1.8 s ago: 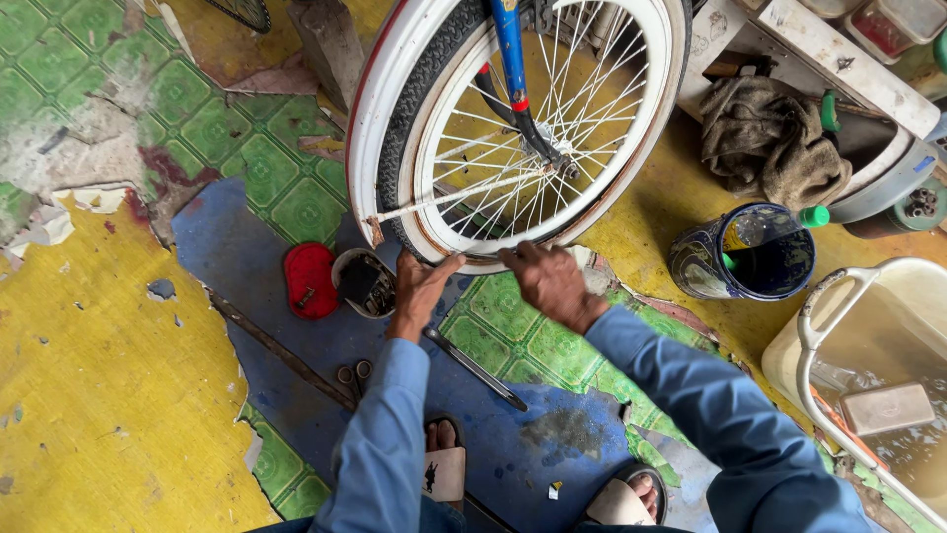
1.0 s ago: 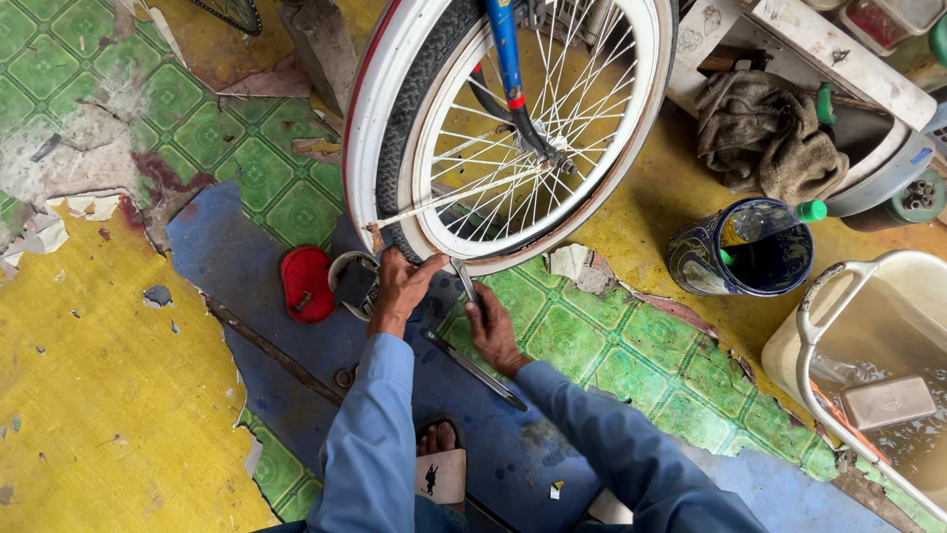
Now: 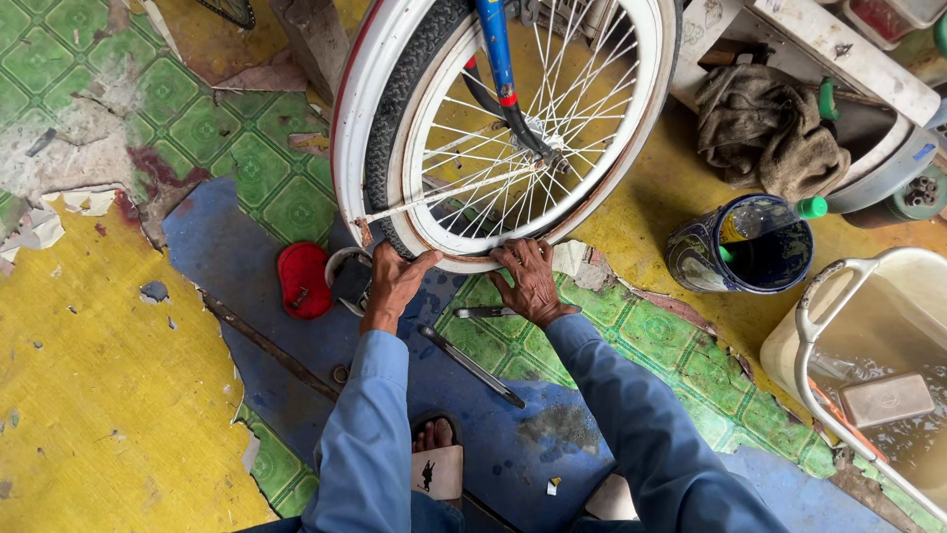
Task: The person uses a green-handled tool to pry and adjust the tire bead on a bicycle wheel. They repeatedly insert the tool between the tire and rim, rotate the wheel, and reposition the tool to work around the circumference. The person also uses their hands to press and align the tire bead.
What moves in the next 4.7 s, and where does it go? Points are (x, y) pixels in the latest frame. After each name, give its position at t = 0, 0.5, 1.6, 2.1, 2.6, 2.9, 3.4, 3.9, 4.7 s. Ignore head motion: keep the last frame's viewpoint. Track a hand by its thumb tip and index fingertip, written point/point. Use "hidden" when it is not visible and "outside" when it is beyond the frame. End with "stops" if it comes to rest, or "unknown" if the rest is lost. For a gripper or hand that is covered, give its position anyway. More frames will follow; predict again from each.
left hand: (438, 254)/(429, 248) (438, 252)/(430, 240) (430, 247)/(425, 234) (435, 251)/(428, 240) (434, 250)/(427, 241) (441, 250)/(426, 224) (439, 242)/(427, 229) (443, 235)/(430, 225) (447, 237)/(434, 223)
right hand: (491, 277)/(492, 253) (492, 276)/(492, 256) (473, 267)/(475, 237) (465, 265)/(474, 238) (456, 263)/(475, 237) (453, 261)/(477, 242) (499, 276)/(512, 245) (502, 274)/(503, 251) (472, 286)/(479, 260)

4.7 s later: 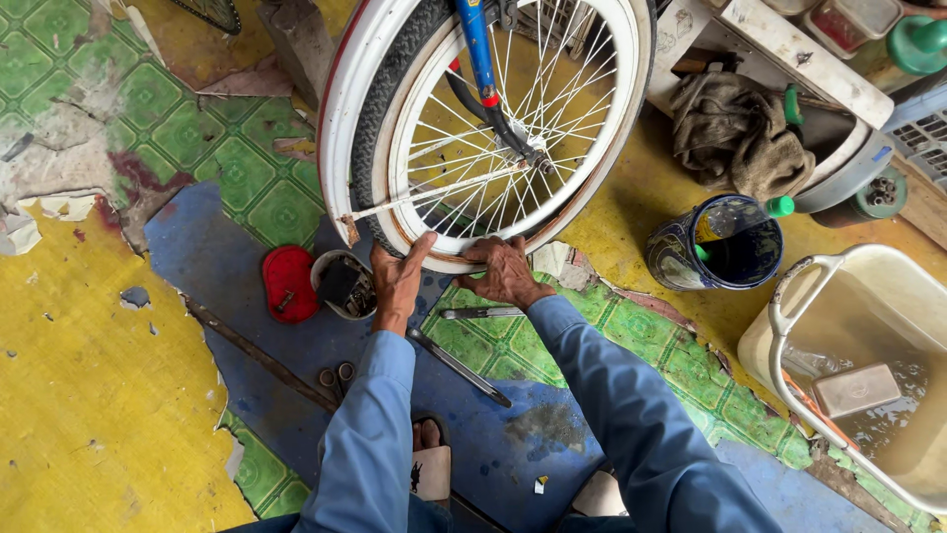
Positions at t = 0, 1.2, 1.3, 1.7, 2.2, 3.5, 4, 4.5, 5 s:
flat metal tire lever: (503, 311) (516, 308) (523, 278) (514, 252) (496, 290) (446, 292) (489, 340) (504, 344) (504, 344)
left hand: (432, 239)/(419, 225) (431, 255)/(423, 241) (431, 256)/(420, 252) (432, 257)/(426, 243) (431, 259)/(426, 246) (428, 225)/(421, 213) (419, 219)/(405, 206) stops
right hand: (458, 288)/(464, 262) (506, 303)/(520, 299) (514, 276)/(519, 279) (492, 257)/(489, 248) (484, 290)/(475, 277) (449, 284)/(449, 307) (470, 343)/(483, 332) (465, 283)/(472, 256) (464, 291)/(471, 270)

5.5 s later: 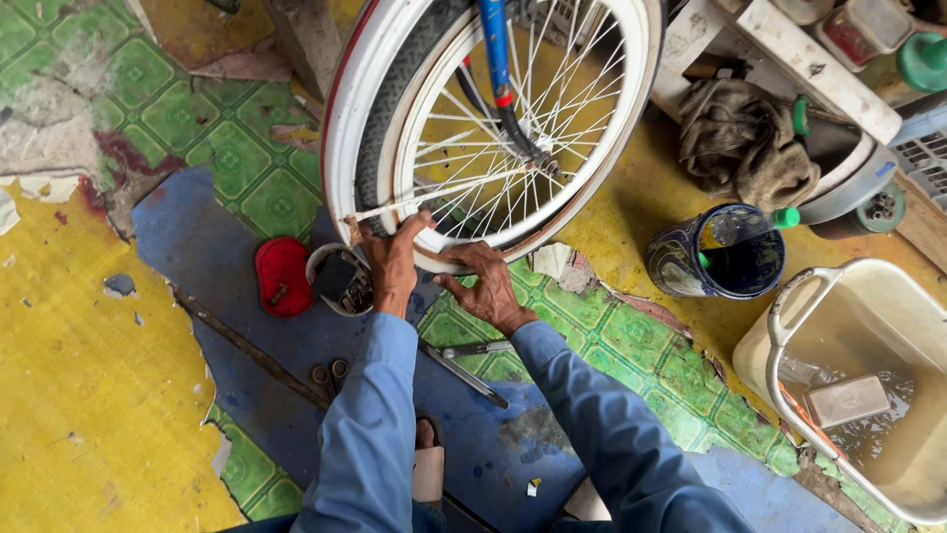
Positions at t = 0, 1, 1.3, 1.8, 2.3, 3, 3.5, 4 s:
flat metal tire lever: (500, 345) (500, 345) (506, 348) (532, 253) (528, 240) (452, 307) (453, 301) (505, 331)
left hand: (422, 218)/(390, 206) (426, 213)/(416, 206) (425, 214)/(400, 195) (426, 213)/(414, 199) (427, 215)/(415, 202) (431, 211)/(433, 218) (425, 195)/(409, 188) (415, 211)/(406, 202)
right hand: (436, 283)/(444, 256) (491, 340)/(489, 323) (509, 347)/(503, 329) (515, 259)/(513, 248) (502, 252)/(498, 244) (448, 306)/(442, 312) (447, 296)/(447, 309) (488, 295)/(494, 275)

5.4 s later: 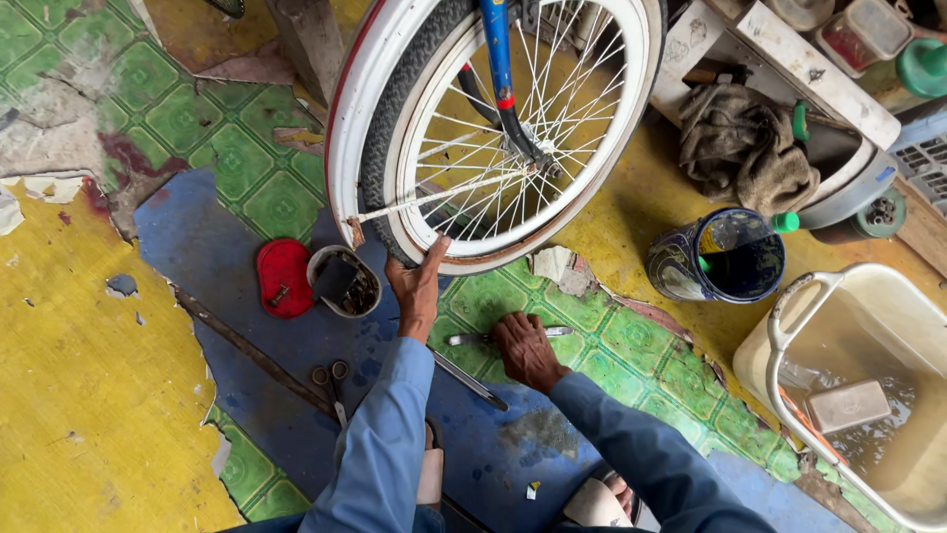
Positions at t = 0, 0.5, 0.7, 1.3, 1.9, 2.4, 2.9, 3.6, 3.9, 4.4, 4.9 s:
flat metal tire lever: (509, 335) (536, 268) (538, 255) (518, 247) (447, 321) (511, 297) (548, 253) (528, 238) (511, 282) (454, 316) (481, 292)
left hand: (444, 244)/(433, 233) (451, 255)/(445, 252) (446, 256)/(439, 262) (453, 269)/(441, 261) (452, 262)/(445, 246) (435, 249)/(427, 234) (447, 254)/(446, 257) (459, 266)/(450, 255) (457, 267)/(447, 260) (457, 260)/(450, 250) (447, 260)/(439, 251)
right hand: (504, 343)/(501, 334) (520, 271)/(529, 261) (515, 257)/(510, 249) (501, 253)/(497, 257) (444, 301)/(440, 295) (503, 291)/(499, 289) (517, 253)/(514, 245) (502, 251)/(496, 242) (496, 279)/(495, 270) (455, 288)/(450, 300) (465, 283)/(469, 290)

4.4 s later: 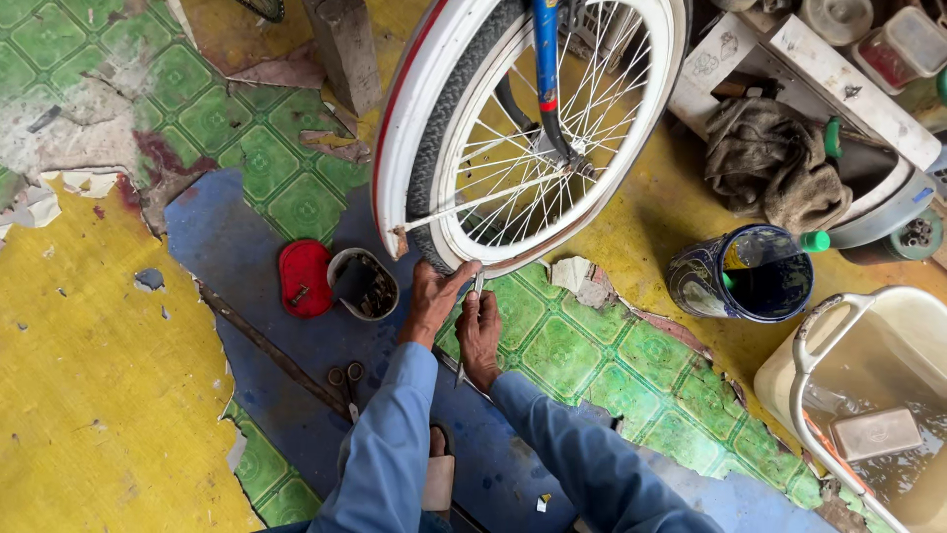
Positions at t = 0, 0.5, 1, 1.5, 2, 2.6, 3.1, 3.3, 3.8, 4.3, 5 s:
flat metal tire lever: (471, 323) (498, 300) (501, 297) (458, 324) (498, 317) (560, 265) (557, 247) (548, 242) (521, 283) (544, 243) (494, 295)
left hand: (476, 267)/(469, 256) (465, 267)/(457, 257) (462, 267)/(454, 260) (461, 263)/(452, 251) (446, 252)/(437, 244) (464, 257)/(435, 239) (464, 255)/(436, 241) (462, 255)/(436, 242) (463, 270)/(450, 265) (467, 271)/(460, 262) (457, 269)/(445, 267)
right hand: (472, 294)/(466, 306) (482, 290)/(486, 296) (484, 288)/(489, 294) (457, 298)/(455, 316) (479, 319)/(484, 313) (519, 266)/(523, 261) (513, 263)/(512, 257) (506, 265)/(501, 258) (493, 277)/(498, 272) (501, 262)/(505, 259) (474, 280)/(475, 276)

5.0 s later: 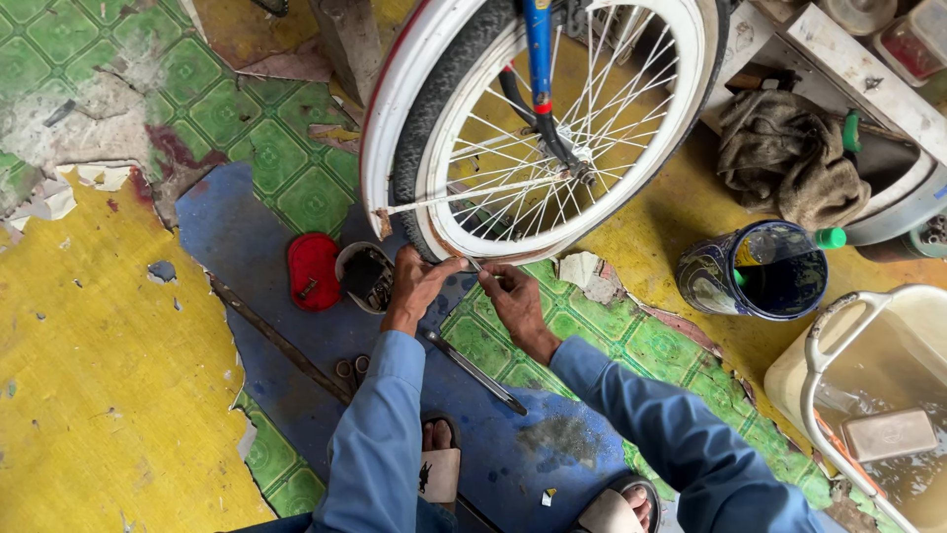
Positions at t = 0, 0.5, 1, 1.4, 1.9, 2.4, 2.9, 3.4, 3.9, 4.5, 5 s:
white-rimmed bicycle wheel with tire: (556, 130) (554, 124) (549, 128) (550, 127) (552, 131) (547, 128) (549, 134) (544, 136) (543, 145) (540, 161) (550, 171)
flat metal tire lever: (500, 290) (484, 306) (495, 296) (498, 293) (502, 315) (520, 335) stops
left hand: (464, 264)/(451, 261) (474, 262)/(469, 243) (471, 270)/(453, 237) (470, 269)/(450, 243) (455, 262)/(445, 246) (489, 273)/(482, 251) (480, 269)/(472, 253) (494, 256)/(442, 241) (493, 253)/(452, 252) (518, 253)/(496, 263) (530, 262)/(522, 275)
right hand: (481, 274)/(481, 270) (476, 286)/(472, 287) (484, 278)/(480, 298) (484, 276)/(489, 296) (481, 305)/(498, 317) (510, 266)/(517, 238) (508, 267)/(513, 239) (517, 251)/(516, 238) (531, 249)/(542, 236) (537, 248)/(539, 241) (554, 249)/(552, 245)

